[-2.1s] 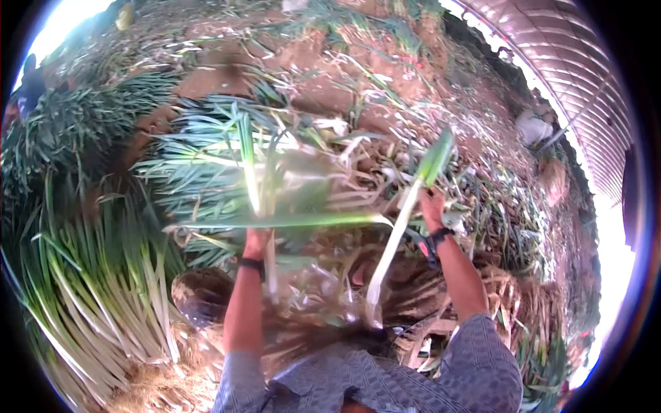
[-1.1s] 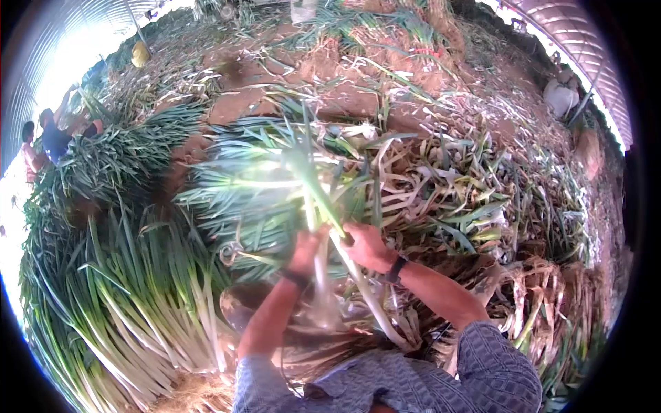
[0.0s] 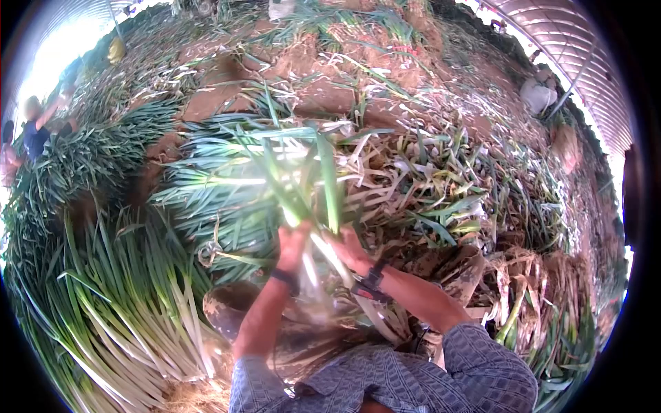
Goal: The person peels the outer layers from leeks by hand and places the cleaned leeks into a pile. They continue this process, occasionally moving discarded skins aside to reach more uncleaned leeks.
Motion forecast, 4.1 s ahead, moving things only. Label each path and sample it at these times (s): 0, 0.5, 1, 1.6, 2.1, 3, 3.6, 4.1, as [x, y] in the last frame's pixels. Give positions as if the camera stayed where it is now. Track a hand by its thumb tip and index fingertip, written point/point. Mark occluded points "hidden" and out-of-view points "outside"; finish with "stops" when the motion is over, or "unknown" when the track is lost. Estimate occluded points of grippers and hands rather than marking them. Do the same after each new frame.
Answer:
leek: [297, 227] [279, 229] [256, 226] [275, 234] [275, 224] [267, 226] [272, 229] [271, 234]
leek: [313, 233] [288, 221] [275, 217] [281, 228] [281, 225] [273, 228] [277, 229] [278, 235]
green outer leek leaf: [330, 196] [377, 207] [527, 193] hidden hidden hidden hidden hidden
left hand: [306, 222]/[305, 221] [278, 209]/[281, 211] [245, 208]/[249, 208] [273, 214]/[274, 212] [283, 211]/[280, 214] [273, 218]/[275, 222] [272, 218]/[271, 221] [270, 220]/[270, 225]
right hand: [327, 227]/[323, 232] [378, 205]/[370, 208] [527, 193]/[540, 174] [347, 248]/[345, 249] [352, 294]/[329, 284] [322, 295]/[323, 297] [387, 283]/[379, 246] [358, 344]/[347, 325]

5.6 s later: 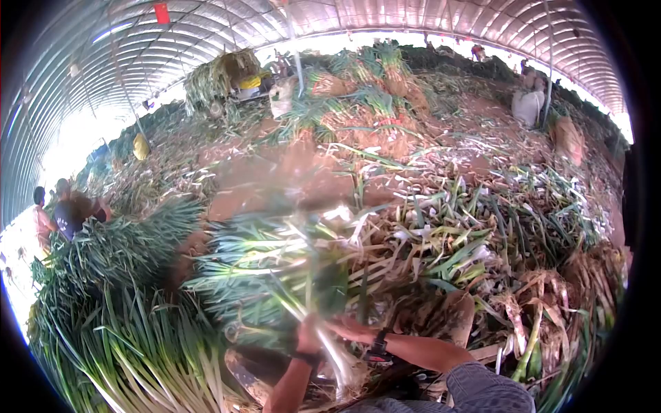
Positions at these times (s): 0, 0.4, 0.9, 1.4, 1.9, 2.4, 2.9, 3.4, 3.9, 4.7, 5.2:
leek: [310, 324] [313, 323] [311, 324] [311, 325] [305, 331] [305, 324] [295, 308] [332, 333] [111, 310] [99, 400] hidden
leek: [314, 322] [319, 322] [318, 322] [315, 324] [313, 331] [310, 325] [299, 308] [337, 332] [132, 297] [104, 398] hidden
white leek skin: hidden hidden hidden hidden [333, 311] [394, 325] hidden hidden hidden hidden hidden
left hand: [312, 316]/[321, 314] [307, 319]/[319, 316] [311, 317]/[322, 317] [308, 322]/[319, 320] [296, 325]/[313, 321] [300, 312]/[307, 314] [297, 306]/[303, 310] [332, 399]/[324, 376] [153, 391]/[153, 373] outside [194, 314]/[195, 309]
right hand: [328, 323]/[328, 328] [338, 333]/[335, 330] [329, 332]/[330, 328] [323, 337]/[324, 334] [339, 312]/[336, 318] [398, 320]/[395, 329] [366, 295]/[366, 300] [330, 327]/[325, 328] [156, 369]/[133, 320] [306, 333]/[307, 326] [320, 368]/[318, 366]

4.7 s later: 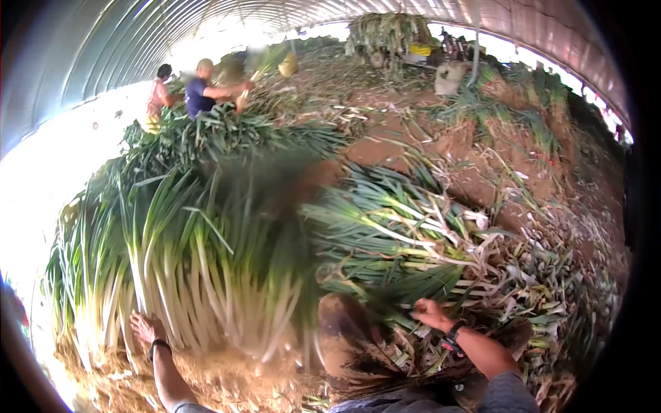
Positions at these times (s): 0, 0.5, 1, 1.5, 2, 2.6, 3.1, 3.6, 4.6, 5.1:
handful of leek skins: hidden hidden hidden [486, 246] [476, 229] [472, 257] [539, 297] [494, 244] hidden hidden
bunch of leeks: hidden hidden [440, 276] [440, 276] [440, 276] [440, 276] [440, 276] [440, 276] [440, 276] [456, 275]
left hand: [151, 317]/[133, 311] [350, 251]/[350, 247] [442, 245]/[441, 242] [420, 229]/[424, 227] [427, 237]/[433, 241] [439, 245]/[440, 250] [446, 263]/[449, 263] [438, 275]/[440, 271] [455, 281]/[454, 279] [455, 293]/[455, 287]
right hand: [412, 315]/[414, 308] [394, 352]/[391, 348] [404, 342]/[400, 339] [413, 353]/[409, 350] [467, 270]/[463, 259] [471, 302]/[470, 298] [546, 319]/[545, 313] [454, 283]/[453, 275] [486, 297]/[484, 291] [469, 296]/[466, 283]

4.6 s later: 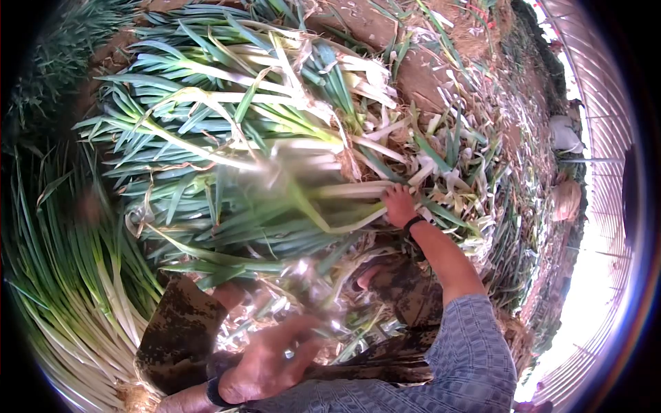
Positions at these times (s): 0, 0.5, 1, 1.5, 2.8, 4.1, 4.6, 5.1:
bunch of leeks: [336, 201] [333, 201] [328, 203] [332, 212] [523, 280] [295, 282] [246, 224] [232, 226]
left hand: [323, 346]/[323, 325] [327, 345]/[328, 324] [331, 340]/[337, 322] [328, 353]/[329, 334] [391, 374]/[391, 360] [296, 335]/[312, 312] [247, 240]/[254, 230] [220, 240]/[233, 225]
right hand: [390, 209]/[386, 198] [362, 215]/[354, 194] [353, 204]/[343, 186] [359, 219]/[352, 197] [550, 322]/[574, 287] [365, 387]/[358, 366] [506, 349]/[528, 334] [364, 407]/[358, 399]

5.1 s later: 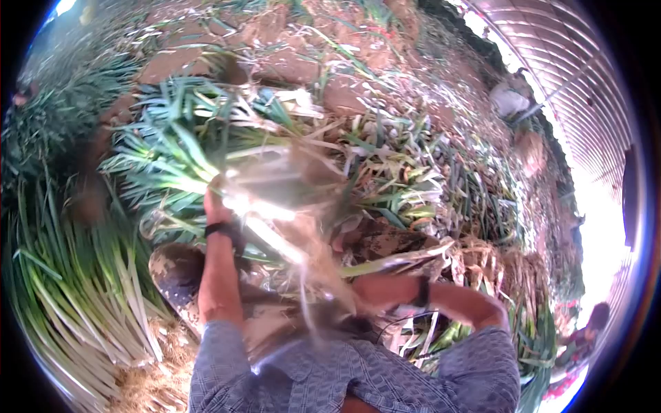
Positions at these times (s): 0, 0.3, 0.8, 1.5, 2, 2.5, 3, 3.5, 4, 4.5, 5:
bunch of leeks: [223, 192] [235, 187] [234, 191] [241, 206] [240, 204] [239, 203] [240, 192] [246, 207] [250, 212] [252, 184] [260, 214]
left hand: [216, 177]/[224, 177] [225, 175]/[236, 172] [231, 189]/[237, 182] [246, 200]/[244, 198] [248, 201]/[249, 201] [236, 201]/[244, 199] [241, 201]/[250, 198] [251, 211]/[257, 210] [249, 210]/[255, 206] [246, 191]/[249, 185] [238, 216]/[245, 210]
right hand: [347, 294]/[340, 292] [347, 241]/[345, 219] [399, 196]/[399, 187] [309, 253]/[314, 253] [286, 242]/[293, 243] [400, 202]/[398, 196] [293, 228]/[287, 226] [289, 256]/[283, 240] [298, 266]/[292, 253] [287, 214]/[280, 209] [287, 251]/[285, 257]

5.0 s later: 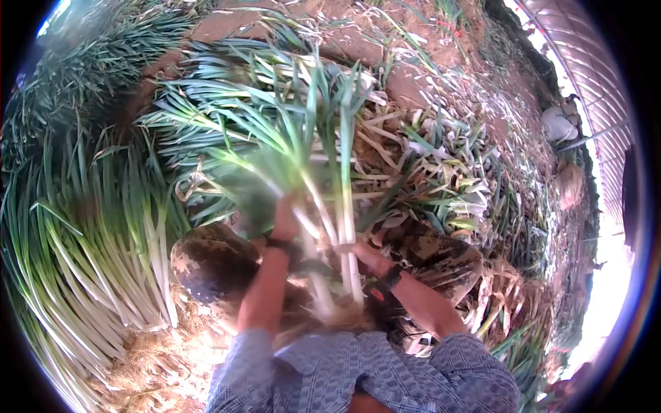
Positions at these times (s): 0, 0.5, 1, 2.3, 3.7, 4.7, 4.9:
bunch of leeks: [312, 198] [305, 178] [315, 191] [347, 212] [342, 180] [313, 268] [309, 278]
left hand: [288, 196]/[295, 190] [259, 160]/[267, 155] [304, 184]/[310, 183] [358, 223]/[358, 222] [346, 183]/[347, 185] [308, 313]/[288, 289] [307, 325]/[288, 297]
right hand: [335, 244]/[330, 247] [362, 234]/[351, 236] [328, 259]/[320, 248] [349, 260]/[350, 244] [403, 291]/[405, 285] [326, 242]/[306, 243] [324, 250]/[304, 250]

